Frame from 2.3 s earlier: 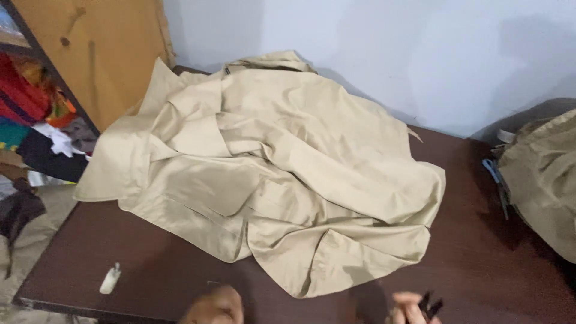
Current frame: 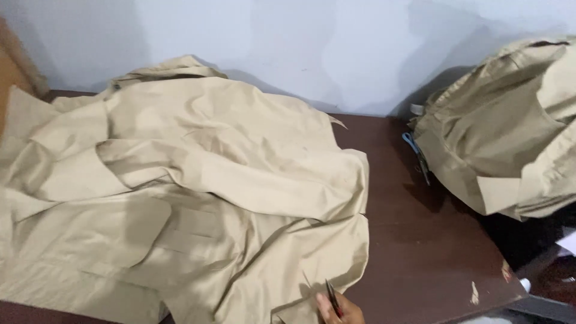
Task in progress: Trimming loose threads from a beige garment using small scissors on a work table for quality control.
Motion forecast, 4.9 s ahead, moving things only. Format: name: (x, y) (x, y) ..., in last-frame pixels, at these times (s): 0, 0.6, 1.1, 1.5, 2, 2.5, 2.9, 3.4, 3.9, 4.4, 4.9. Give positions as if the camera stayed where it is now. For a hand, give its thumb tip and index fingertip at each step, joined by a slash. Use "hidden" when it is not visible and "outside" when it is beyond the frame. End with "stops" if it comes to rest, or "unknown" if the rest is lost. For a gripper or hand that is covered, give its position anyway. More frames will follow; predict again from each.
beige shirt: (184, 198) (188, 196) (185, 200) (184, 197) (191, 202) (187, 189) (176, 171) (169, 167) (166, 166) (163, 164) (161, 168)
small black and red thread snips: (333, 299) hidden hidden hidden hidden (285, 245) (329, 219) (288, 179) (302, 187) (299, 190) (286, 206)

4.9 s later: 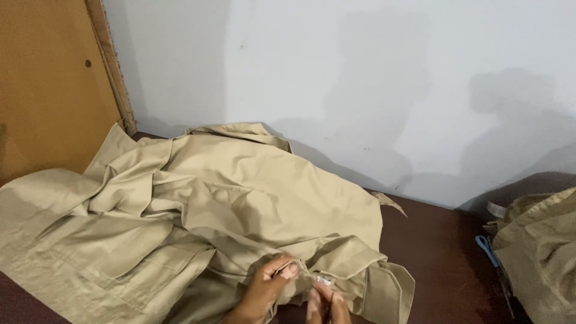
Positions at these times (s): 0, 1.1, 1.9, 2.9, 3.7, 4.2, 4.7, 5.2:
small black and red thread snips: (327, 310) (314, 300) outside (311, 297) (309, 294) (315, 301) (318, 296) (323, 293)
left hand: (296, 268)/(303, 264) (294, 271)/(295, 263) (291, 274)/(296, 271) (293, 276)/(301, 273) (296, 283)/(304, 277) (296, 281)/(304, 279) (301, 288)/(307, 285) (293, 275)/(295, 271)
right hand: (318, 295)/(319, 282) (304, 290)/(303, 293) outside (303, 295)/(301, 307) (303, 292)/(300, 303) (303, 298)/(299, 298) (320, 305)/(316, 285) outside

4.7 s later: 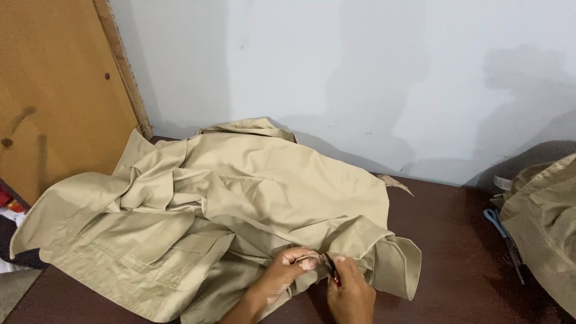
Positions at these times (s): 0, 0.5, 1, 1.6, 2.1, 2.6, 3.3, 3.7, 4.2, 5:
small black and red thread snips: (332, 268) (337, 266) (342, 264) (341, 264) (342, 266) (351, 268) (336, 266) (328, 264) (329, 263) (333, 271)
left hand: (316, 261)/(321, 259) (307, 251)/(310, 248) (316, 264)/(323, 262) (316, 266)/(320, 257) (313, 261)/(314, 251) (307, 253)/(307, 242) (306, 253)/(307, 240) (306, 252)/(308, 241) (307, 255)/(309, 242) (311, 263)/(313, 257)
right hand: (335, 276)/(330, 258) (297, 308)/(310, 319) (331, 265)/(331, 248) (329, 262)/(322, 259) (329, 264)/(325, 265) (332, 267)/(331, 268) (303, 298)/(302, 310) (324, 271)/(333, 265) (327, 271)/(332, 268) (322, 270)/(320, 266)

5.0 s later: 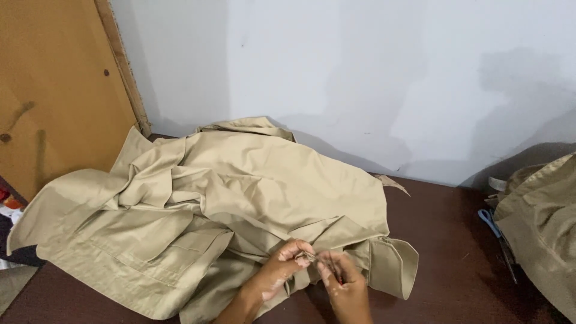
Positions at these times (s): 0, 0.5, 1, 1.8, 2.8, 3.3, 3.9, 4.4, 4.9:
small black and red thread snips: (331, 268) (354, 255) (368, 255) (348, 259) (345, 269) (343, 264) (319, 288) (322, 267) (323, 267)
left hand: (309, 260)/(311, 254) (312, 262)/(312, 253) (311, 265)/(306, 266) (317, 267)/(320, 255) (318, 266)/(316, 258) (316, 272)/(315, 264) (311, 261)/(307, 255) stops
right hand: (320, 267)/(318, 263) (335, 257)/(334, 265) (352, 251)/(342, 255) (330, 255)/(330, 261) (329, 265)/(331, 255) (331, 264)/(331, 261) (308, 295)/(317, 288) (320, 274)/(329, 264) (323, 271)/(330, 273)

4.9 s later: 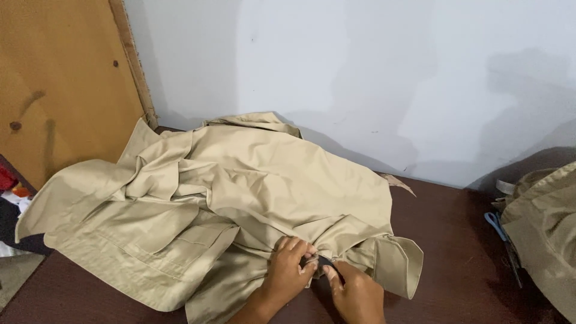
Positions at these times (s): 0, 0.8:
small black and red thread snips: (328, 265) (348, 274)
left hand: (313, 262)/(310, 255) (300, 238)/(304, 229)

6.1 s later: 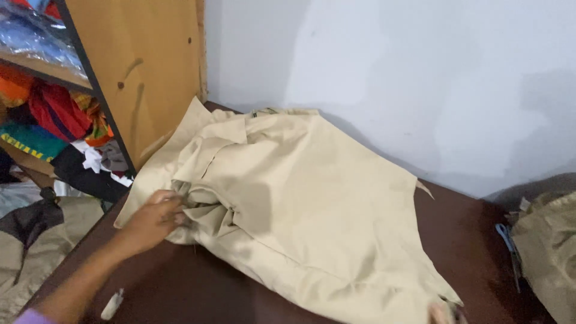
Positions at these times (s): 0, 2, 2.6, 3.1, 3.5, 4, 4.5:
small black and red thread snips: (455, 312) hidden (400, 287) (343, 268) (337, 269) (298, 275) (295, 274)
left hand: (183, 219)/(186, 212) (227, 263)/(232, 252) (256, 277)/(266, 262) (293, 279)/(294, 277) (286, 264)/(286, 266) stops

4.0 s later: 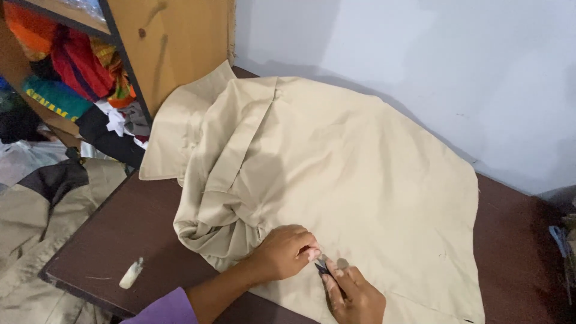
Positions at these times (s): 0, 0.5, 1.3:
small black and red thread snips: (323, 268) (319, 265) (340, 274)
right hand: (328, 273)/(328, 260) (327, 271)/(324, 262) (343, 281)/(340, 265)

